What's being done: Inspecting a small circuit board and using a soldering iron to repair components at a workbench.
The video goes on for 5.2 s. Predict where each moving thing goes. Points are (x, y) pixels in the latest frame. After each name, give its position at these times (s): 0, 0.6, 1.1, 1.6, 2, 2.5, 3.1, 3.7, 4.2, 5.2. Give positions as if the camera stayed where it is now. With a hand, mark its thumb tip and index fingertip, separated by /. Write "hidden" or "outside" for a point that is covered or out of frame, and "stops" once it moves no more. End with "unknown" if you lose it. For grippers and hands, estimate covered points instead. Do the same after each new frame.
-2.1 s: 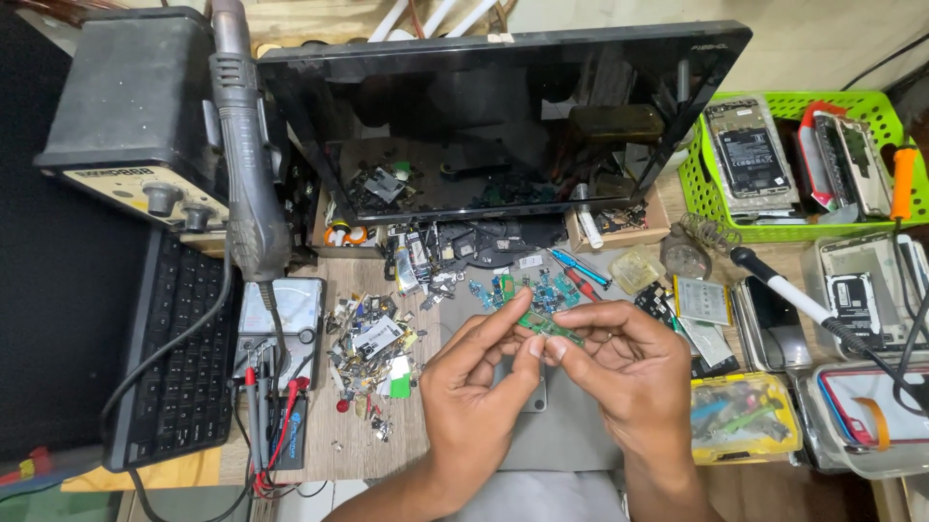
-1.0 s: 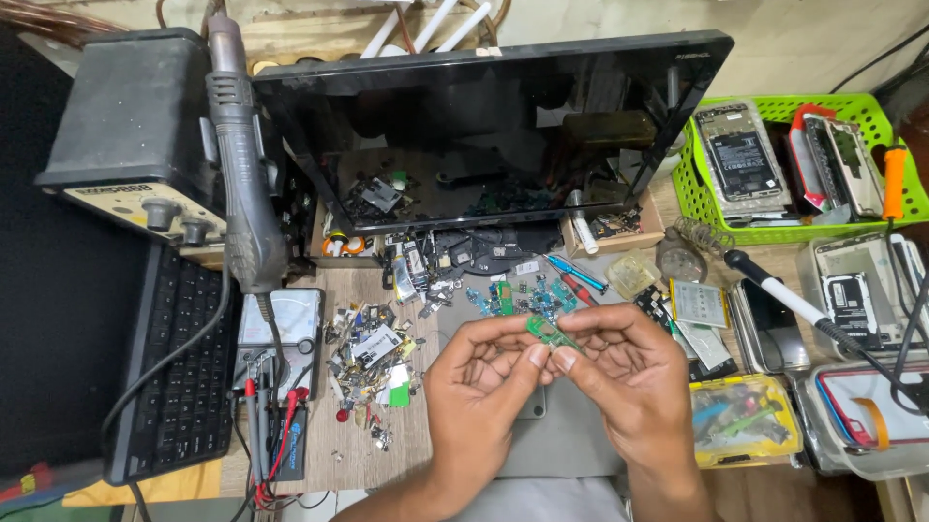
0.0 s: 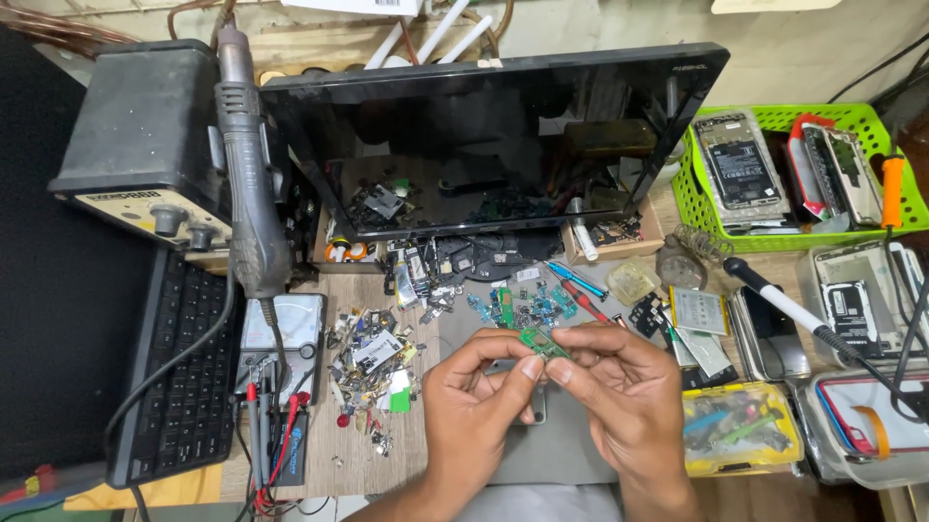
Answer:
small green circuit board: (546, 345) (536, 344) (534, 342) (551, 340) (537, 343) (537, 345) (533, 344) stops

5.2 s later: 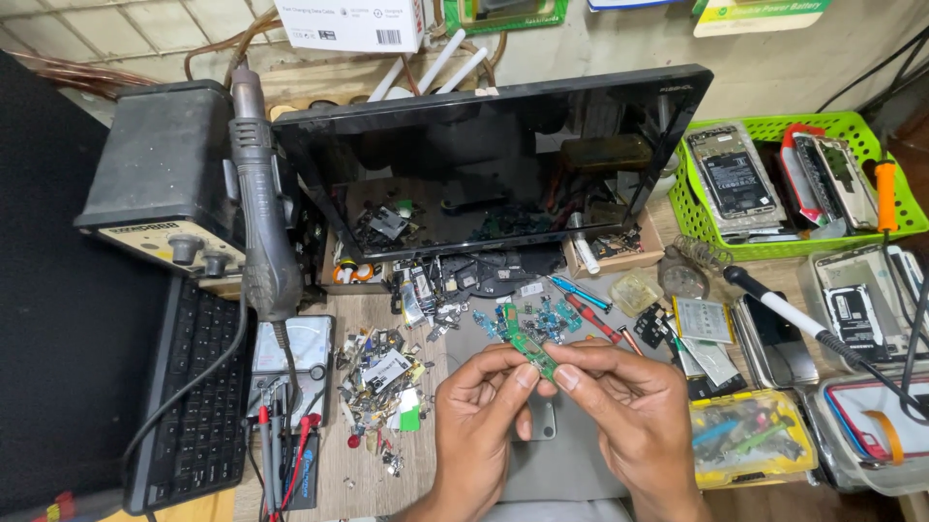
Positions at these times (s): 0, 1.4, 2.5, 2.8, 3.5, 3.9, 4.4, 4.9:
small green circuit board: (533, 355) (549, 358) (531, 400) (528, 421) (527, 437) (524, 443) (520, 444) (502, 437)
left hand: (532, 373)/(533, 363) (542, 382)/(546, 371) (527, 408)/(524, 404) (526, 434)/(523, 423) (521, 444)/(520, 435) (517, 451)/(517, 439) (515, 458)/(510, 436) (496, 444)/(495, 429)
right hand: (560, 378)/(553, 346) (561, 373)/(559, 350) (539, 418)/(541, 397) (538, 425)/(533, 413) (538, 441)/(534, 427) (537, 442)/(527, 417) (553, 436)/(546, 408) (747, 300)/(772, 282)

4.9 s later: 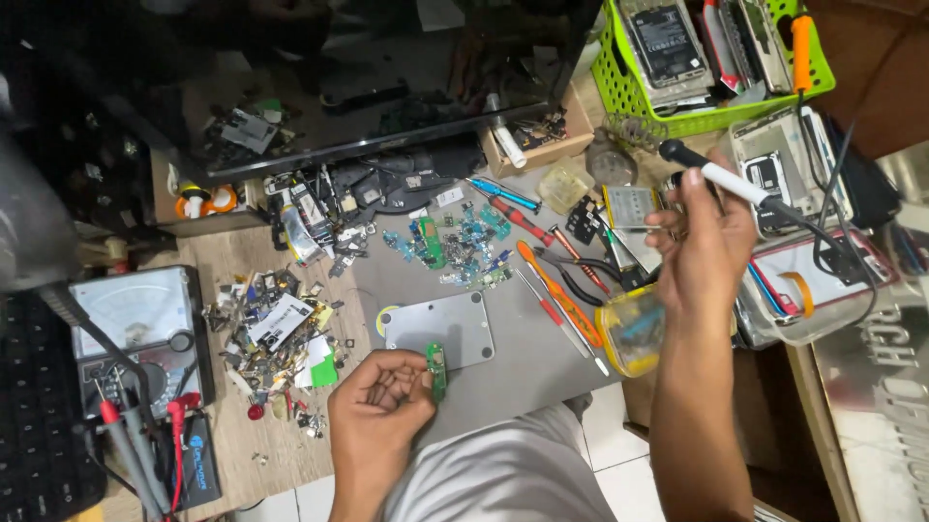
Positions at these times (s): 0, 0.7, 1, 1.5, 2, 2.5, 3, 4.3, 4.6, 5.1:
small green circuit board: (437, 373) (447, 355) (442, 355) (444, 338) (434, 323) (436, 325) stops
white and black soldering iron: (711, 171) (662, 213) (640, 203) (635, 203) (607, 300) (570, 308) stops
left hand: (431, 381)/(427, 365) (441, 364)/(439, 349) (436, 366)/(433, 349) (440, 351)/(437, 334) (430, 334)/(426, 319) stops
right hand: (693, 174)/(713, 152) (645, 203)/(648, 190) (623, 194)/(628, 186) (617, 195)/(623, 186) (569, 305)/(578, 288) (533, 314)/(537, 301) stops

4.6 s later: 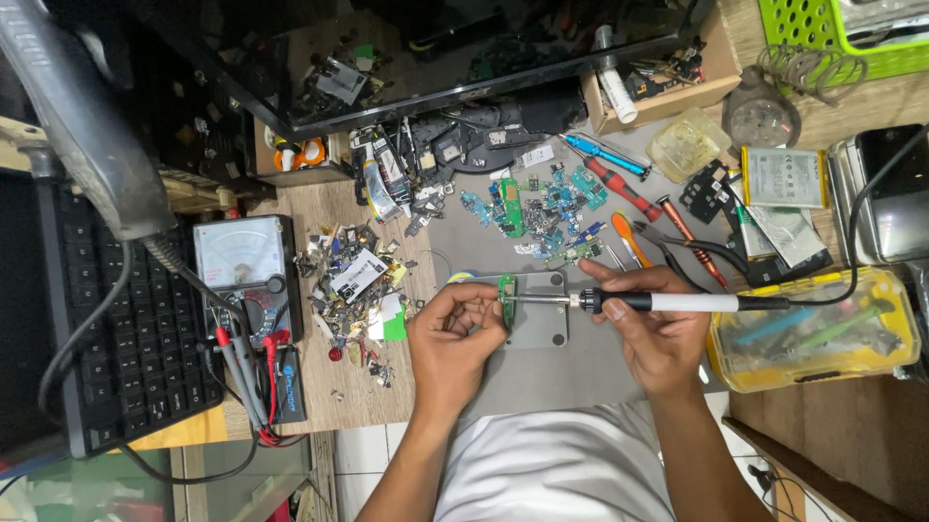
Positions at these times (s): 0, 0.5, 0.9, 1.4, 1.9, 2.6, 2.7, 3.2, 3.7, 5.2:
small green circuit board: (508, 302) (509, 302) (508, 302) (509, 302) (508, 302) (508, 301) (508, 300) (507, 300) (510, 301) (405, 291)
left hand: (500, 309)/(497, 292) (501, 308)/(499, 292) (501, 309)/(498, 293) (502, 309)/(500, 291) (500, 310)/(498, 288) (501, 312)/(497, 289) (501, 311)/(497, 288) (500, 311)/(497, 287) (501, 311)/(497, 288) (399, 297)/(391, 277)
right hand: (607, 303)/(612, 292) (610, 304)/(616, 293) (611, 302)/(616, 293) (610, 304)/(614, 294) (609, 302)/(614, 293) (607, 302)/(612, 292) (608, 301)/(612, 293) (613, 303)/(615, 292) (611, 303)/(613, 294) (632, 295)/(632, 280)

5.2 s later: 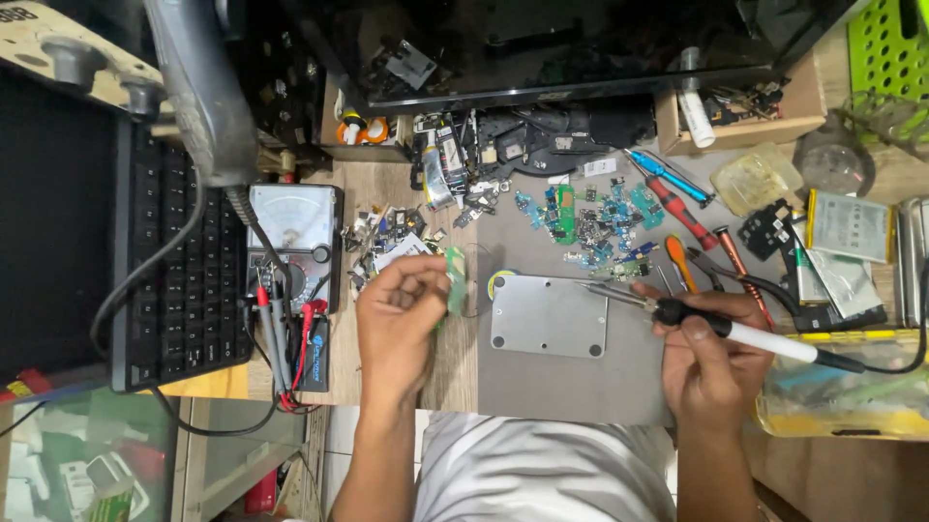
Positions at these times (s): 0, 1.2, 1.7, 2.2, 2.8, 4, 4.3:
small green circuit board: (456, 280) (487, 321) (470, 311) (525, 316) stops
white and black soldering iron: (734, 332) (719, 330) (716, 330) (718, 331) (704, 329) (695, 336) (686, 337)
left hand: (448, 285)/(445, 263) (480, 332)/(479, 306) (463, 314)/(456, 298) (520, 325)/(517, 306) (518, 324)/(516, 301) stops
right hand: (688, 319)/(690, 304) (673, 323)/(677, 307) (670, 322)/(674, 307) (671, 322)/(671, 307) (652, 321)/(659, 311) (644, 328)/(652, 317) (634, 333)/(644, 320)

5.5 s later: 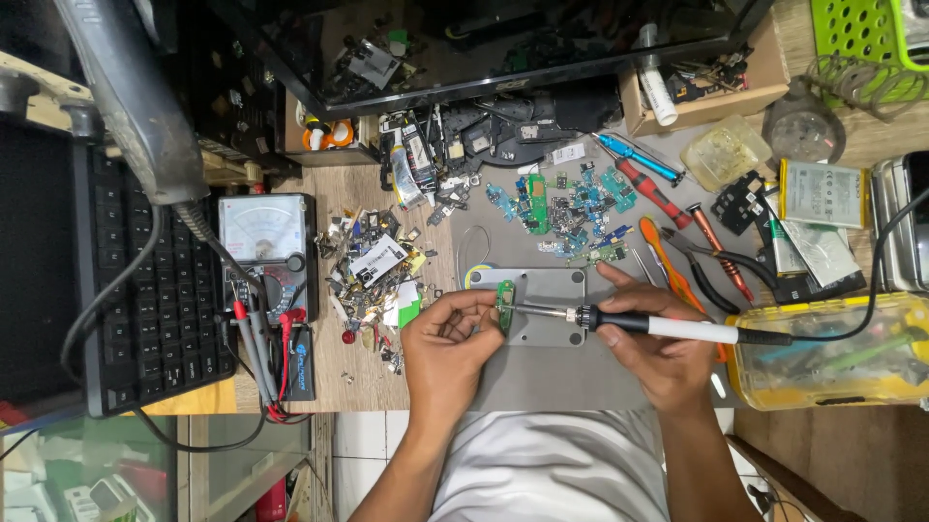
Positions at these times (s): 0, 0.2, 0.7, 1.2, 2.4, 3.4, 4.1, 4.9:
white and black soldering iron: (655, 326) (655, 326) (655, 323) (655, 324) (667, 320) (704, 312) outside outside
right hand: (597, 329)/(607, 312) (597, 330)/(607, 313) (598, 327)/(607, 309) (599, 327)/(606, 311) (613, 322)/(622, 303) (658, 308)/(658, 288) outside outside

